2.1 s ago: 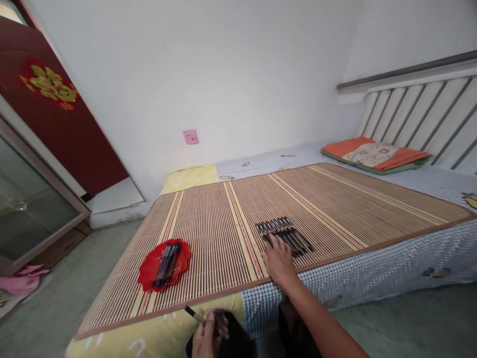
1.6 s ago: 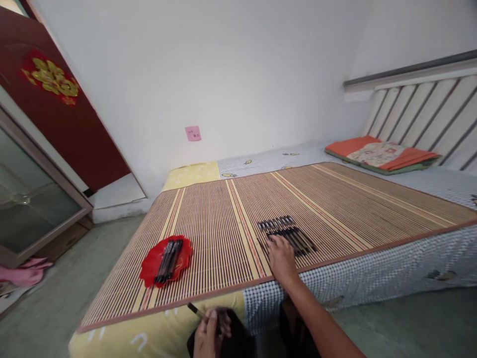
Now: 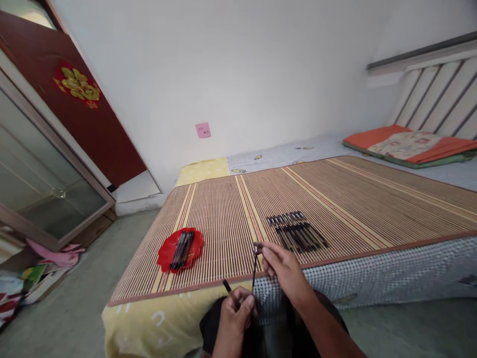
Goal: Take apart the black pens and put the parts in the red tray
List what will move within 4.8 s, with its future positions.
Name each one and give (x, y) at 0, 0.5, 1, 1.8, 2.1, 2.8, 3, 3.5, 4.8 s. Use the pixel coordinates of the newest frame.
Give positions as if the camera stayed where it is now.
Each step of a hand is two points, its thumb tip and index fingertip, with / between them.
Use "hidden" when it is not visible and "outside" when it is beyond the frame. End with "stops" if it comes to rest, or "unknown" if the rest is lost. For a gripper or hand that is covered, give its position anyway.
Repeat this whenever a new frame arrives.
black pen barrel: (230, 291) (248, 289) (257, 298) (259, 304) (259, 300) stops
thin pen refill with silver tip: (254, 270) (267, 276) (284, 260) (280, 269) (273, 274) hidden hidden hidden hidden
left hand: (254, 294)/(251, 305) (250, 296)/(260, 298) (253, 298)/(261, 310) (255, 301)/(265, 317) (256, 305)/(262, 312) (259, 308)/(261, 309) stops
right hand: (262, 248)/(255, 247) (272, 251)/(268, 254) (301, 243)/(296, 239) (298, 247)/(292, 240) (283, 260)/(275, 254) (267, 264)/(255, 258) (265, 264)/(252, 261) (264, 266)/(260, 271) (263, 269)/(253, 264)

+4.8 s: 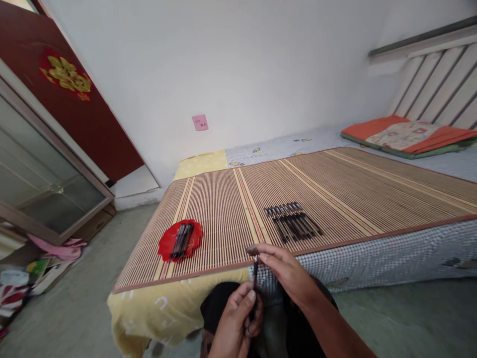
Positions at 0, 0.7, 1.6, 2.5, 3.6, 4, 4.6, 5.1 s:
black pen barrel: (254, 282) (254, 282) (254, 282) (230, 273) (232, 272) stops
black pen cap: hidden hidden hidden hidden hidden (252, 245) (241, 247) (238, 255)
left hand: (257, 291)/(258, 292) (256, 290)/(258, 293) (256, 290)/(258, 294) (230, 282)/(234, 280) (233, 282)/(236, 281) stops
right hand: (259, 254)/(249, 250) (260, 252)/(250, 250) (255, 256)/(252, 260) (260, 224)/(263, 215) (258, 220)/(255, 220) (251, 242)/(250, 241) (242, 245)/(240, 241) (240, 252)/(236, 248)

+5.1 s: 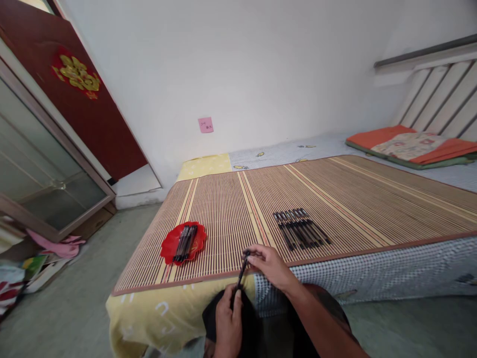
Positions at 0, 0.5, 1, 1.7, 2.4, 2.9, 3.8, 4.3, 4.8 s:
black pen barrel: (239, 281) (236, 287) (198, 266) (265, 288) (259, 289) (174, 243) (179, 243) (184, 241) (184, 241)
black pen cap: (245, 261) (240, 272) (199, 254) (267, 276) (259, 272) (176, 233) hidden hidden hidden
left hand: (240, 291)/(244, 289) (237, 294)/(241, 290) (198, 273)/(198, 275) (263, 293)/(261, 303) (258, 295)/(261, 300) (176, 248)/(176, 250) (178, 243)/(177, 242) (187, 244)/(186, 245) (257, 295)/(260, 300)
right hand: (248, 258)/(243, 253) (240, 269)/(241, 269) (270, 264)/(266, 264) (266, 264)/(260, 272) (266, 272)/(255, 274) (251, 312)/(246, 311) stops

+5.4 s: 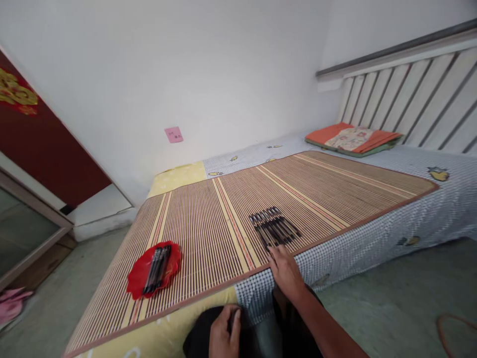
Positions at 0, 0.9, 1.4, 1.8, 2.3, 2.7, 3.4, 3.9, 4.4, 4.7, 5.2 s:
black pen barrel: (265, 239) (257, 245) (241, 254) (208, 299) (212, 297) (217, 298) (214, 276) (216, 281) (233, 299) (237, 303) (247, 314)
thin pen refill with silver tip: hidden hidden hidden (261, 240) (262, 245) (257, 245) (228, 263) (230, 271) (251, 290) (254, 296) (270, 278)
left hand: (239, 311)/(243, 315) (240, 311)/(244, 318) (235, 308)/(239, 305) (217, 302)/(222, 299) (223, 304)/(229, 301) (226, 307)/(231, 306) (230, 278)/(229, 271) (235, 287)/(230, 286) (252, 310)/(248, 311) (255, 315)/(250, 320) (246, 318)/(259, 326)
right hand: (271, 255)/(267, 248) (266, 254)/(264, 252) (253, 264)/(250, 263) (230, 312)/(226, 310) (266, 249)/(264, 248) (267, 251)/(265, 251) (238, 278)/(240, 282) (239, 281)/(239, 285) (250, 271)/(246, 272) (251, 275)/(249, 280) (282, 251)/(279, 250)

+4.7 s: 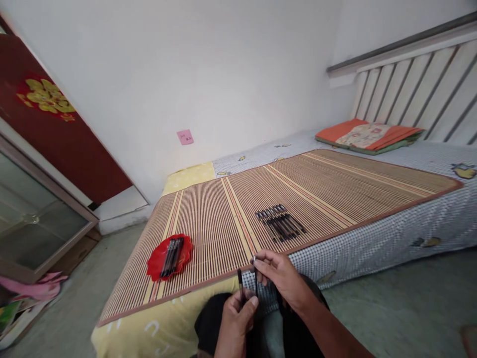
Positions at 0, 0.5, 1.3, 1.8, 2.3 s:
black pen barrel: (241, 284) (249, 293) (250, 295) (254, 296) (248, 294)
thin pen refill with silver tip: (256, 277) (268, 260) (266, 262) (265, 269) hidden
left hand: (257, 295)/(253, 301) (249, 296)/(261, 306) (249, 300)/(260, 306) (253, 303)/(262, 309) (247, 300)/(257, 311)
right hand: (253, 260)/(252, 266) (280, 238)/(278, 238) (278, 242)/(276, 242) (272, 245)/(269, 247) (264, 253)/(254, 250)

